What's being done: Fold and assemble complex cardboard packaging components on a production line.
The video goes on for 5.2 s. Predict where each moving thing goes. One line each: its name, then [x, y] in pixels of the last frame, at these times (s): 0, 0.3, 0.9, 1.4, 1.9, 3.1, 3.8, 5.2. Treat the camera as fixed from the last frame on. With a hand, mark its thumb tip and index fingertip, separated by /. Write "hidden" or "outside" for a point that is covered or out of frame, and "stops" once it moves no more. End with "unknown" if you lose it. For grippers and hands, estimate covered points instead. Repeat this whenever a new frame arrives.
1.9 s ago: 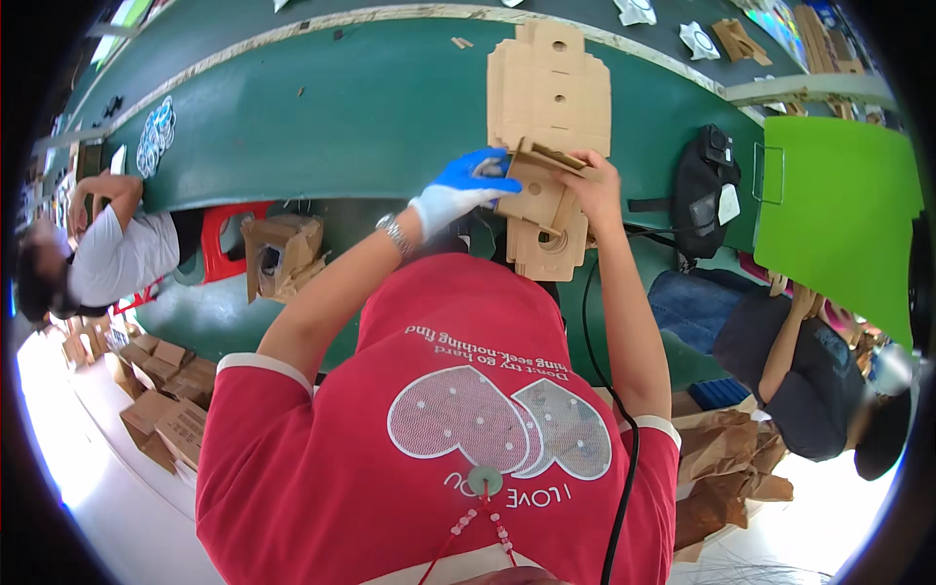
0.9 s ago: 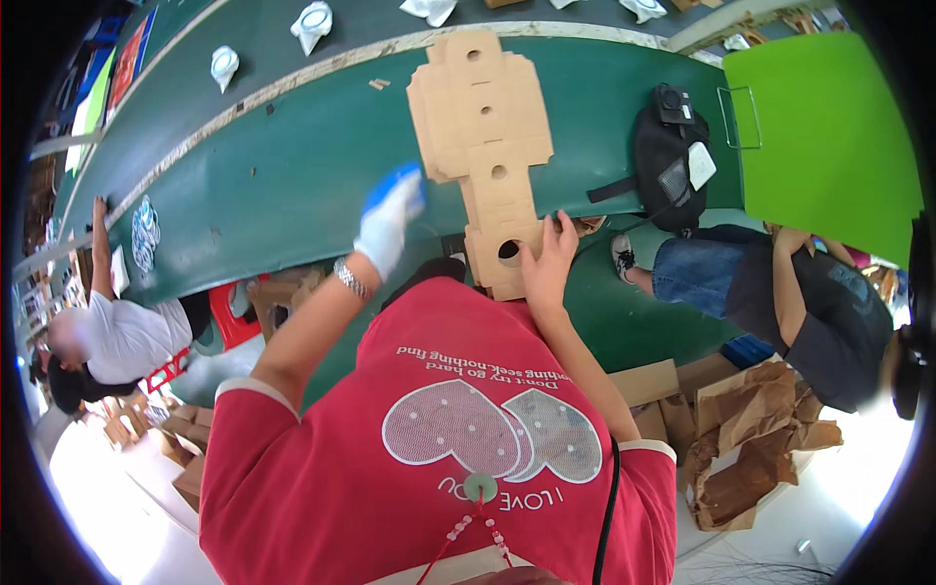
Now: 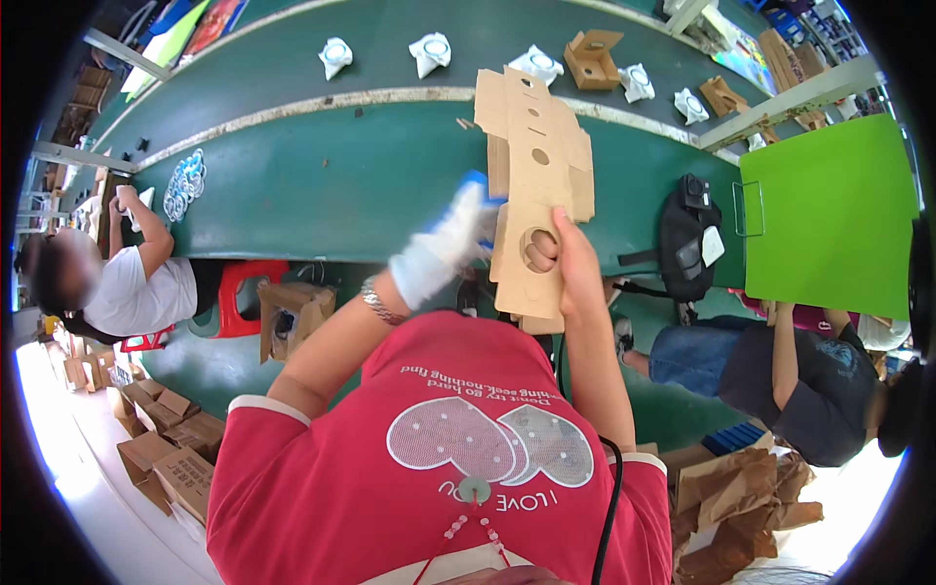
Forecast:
brown die-cut cardboard box: [537, 164] [440, 186] [474, 257] [491, 301] [499, 304] [493, 160] [481, 215] [467, 335]
left hand: [467, 179]/[504, 200] [365, 113]/[393, 99] [406, 224]/[421, 194] [459, 233]/[466, 213] [437, 237]/[455, 230] [455, 238]/[450, 171] [451, 200]/[497, 195] [461, 254]/[467, 273]
right hand: [552, 210]/[543, 234] [495, 214]/[456, 232] [515, 214]/[516, 154] [519, 223]/[503, 216] [502, 248]/[503, 256] [533, 222]/[530, 224] [543, 262]/[551, 219] [501, 262]/[496, 265]

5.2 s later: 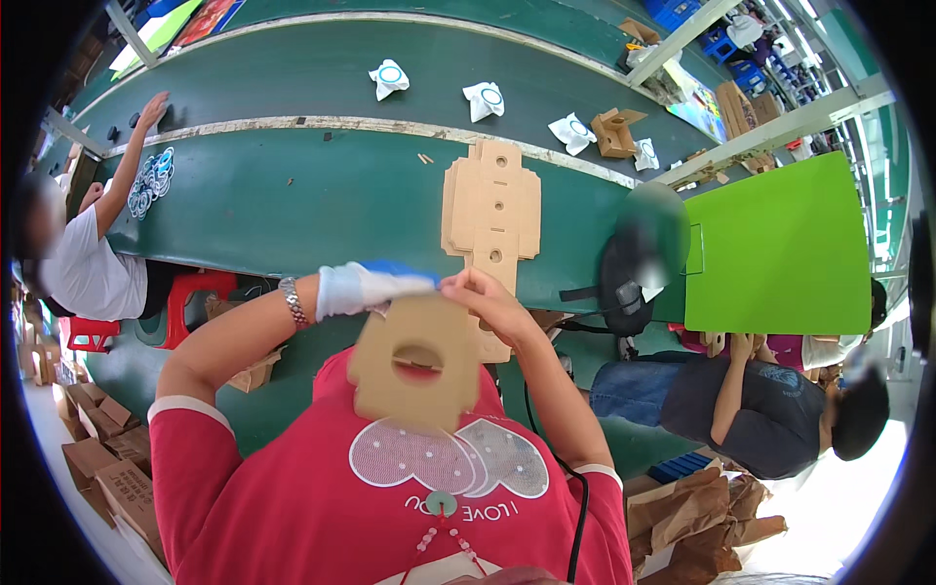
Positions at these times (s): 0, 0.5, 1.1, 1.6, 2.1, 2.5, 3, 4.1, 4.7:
brown die-cut cardboard box: [417, 358] [449, 340] [506, 248] [527, 247] [498, 262] [496, 274] [495, 266] [553, 111] [553, 111]
left hand: [418, 277]/[421, 297] [465, 288]/[461, 253] [473, 293]/[466, 225] [503, 291]/[504, 236] [470, 294]/[474, 242] [458, 270]/[470, 245] [476, 264]/[472, 250] [480, 96]/[468, 98] [463, 315]/[471, 297]
right hand: [454, 287]/[449, 291] [455, 309]/[453, 299] [506, 261]/[519, 260] [507, 266]/[520, 261] [488, 265]/[495, 254] [498, 265]/[493, 250] [491, 268]/[499, 259] [519, 289]/[540, 285] [504, 317]/[523, 299]

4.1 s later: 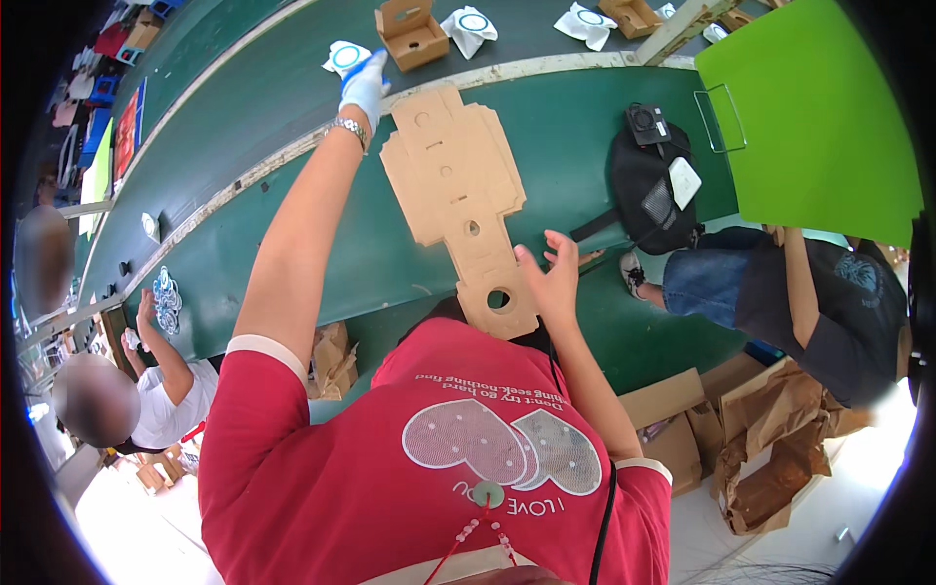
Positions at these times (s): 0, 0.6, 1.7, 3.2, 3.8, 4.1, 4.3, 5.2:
brown die-cut cardboard box: [458, 195] [438, 211] [367, 273] [410, 379] [418, 397] [433, 387] [403, 334] [352, 290]
left hand: [388, 52]/[384, 56] [461, 308]/[466, 283] [297, 253]/[351, 231] [358, 275]/[353, 246] [404, 306]/[396, 283] [407, 283]/[403, 263] [325, 231]/[325, 177] [347, 277]/[379, 249]
right hand: [521, 252]/[548, 235] [510, 293]/[525, 267] [426, 255]/[418, 293] [440, 229]/[417, 240] [415, 305]/[411, 279] [417, 290]/[420, 266] [461, 244]/[471, 234] [432, 325]/[457, 252]

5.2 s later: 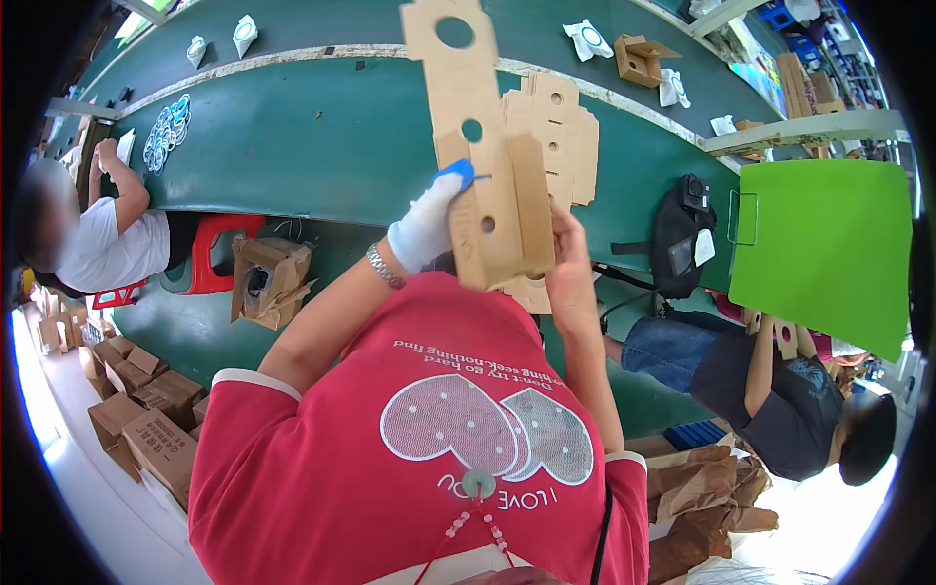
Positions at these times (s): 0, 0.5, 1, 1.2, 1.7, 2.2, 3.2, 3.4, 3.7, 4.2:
brown die-cut cardboard box: [483, 175] [490, 236] [492, 245] [496, 252] [493, 288] [522, 213] [540, 214] [507, 238] [507, 230] [523, 235]
left hand: [459, 169]/[493, 163] [453, 232]/[468, 205] [466, 228]/[456, 221] [444, 226]/[467, 226] [483, 244]/[485, 236] [492, 245]/[491, 176] [544, 239]/[553, 180] [511, 224]/[531, 181] [504, 214]/[509, 192] [510, 216]/[517, 194]
right hand: [523, 250]/[552, 202] [519, 252]/[492, 241] [516, 240]/[517, 232] [551, 249]/[524, 247] [490, 257]/[501, 253] [552, 209]/[566, 207] [551, 210]/[564, 205] [523, 214]/[534, 210] [549, 222]/[539, 213] [539, 224]/[547, 209]

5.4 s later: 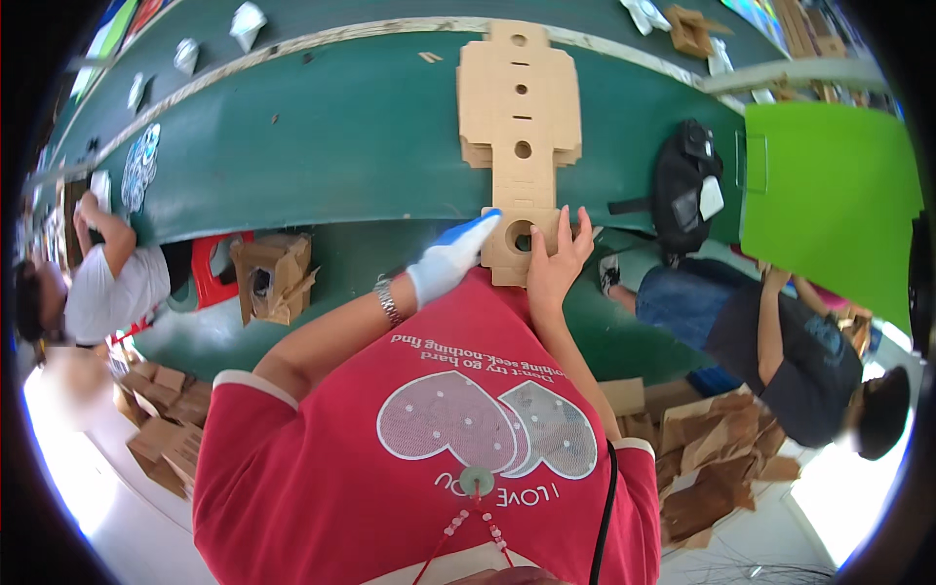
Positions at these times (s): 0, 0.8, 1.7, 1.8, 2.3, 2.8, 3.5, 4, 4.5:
brown die-cut cardboard box: [521, 132] [451, 114] [438, 205] [440, 216] [460, 275] [466, 291] [488, 287] [455, 94] [482, 195]
left hand: [484, 237]/[490, 219] [316, 80]/[386, 73] [359, 137]/[397, 99] [387, 141]/[417, 115] [426, 163]/[432, 148] [441, 183]/[457, 167] [479, 207]/[471, 186] [478, 208]/[469, 114] [426, 190]/[442, 163]
right hand: [541, 234]/[569, 210] [498, 162]/[483, 194] [468, 205]/[486, 138] [469, 209]/[483, 150] [498, 188]/[477, 178] [544, 177]/[493, 173] [486, 207]/[492, 188] [488, 180]/[482, 183] [512, 213]/[484, 196]

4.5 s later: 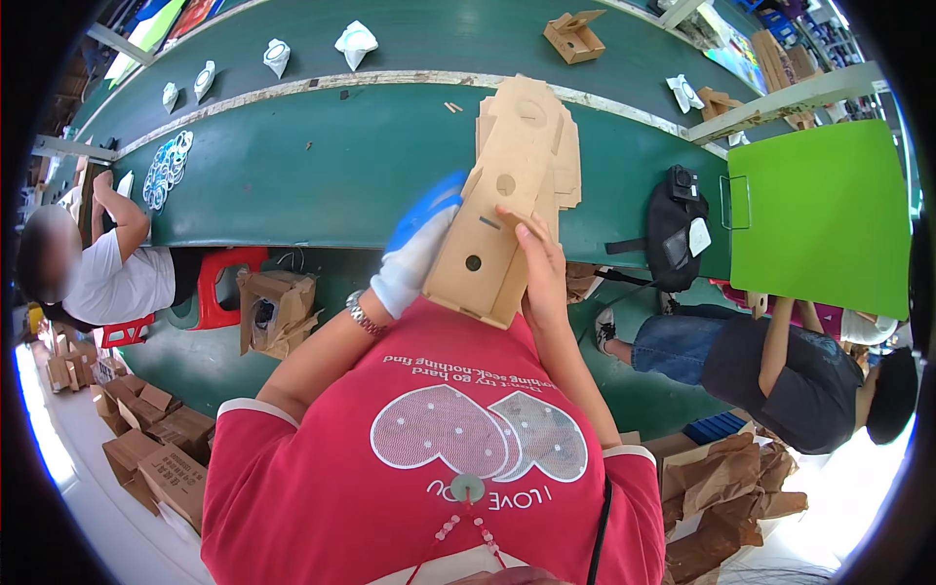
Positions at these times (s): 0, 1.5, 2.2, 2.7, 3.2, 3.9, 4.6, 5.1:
brown die-cut cardboard box: [494, 219] [487, 283] [551, 224] [529, 224] [509, 247] [522, 251] [520, 224] [524, 34]
left hand: [447, 207]/[461, 188] [479, 231]/[479, 221] [558, 259]/[561, 183] [545, 257]/[540, 190] [501, 224]/[518, 207] [513, 231]/[520, 212] [493, 228]/[484, 209] [491, 49]/[478, 56]
right hand: [523, 228]/[498, 215] [495, 254]/[511, 252] [559, 224]/[570, 227] [546, 224]/[559, 220] [533, 227]/[530, 215] [540, 240]/[546, 218] [543, 208]/[555, 194] [540, 262]/[576, 247]

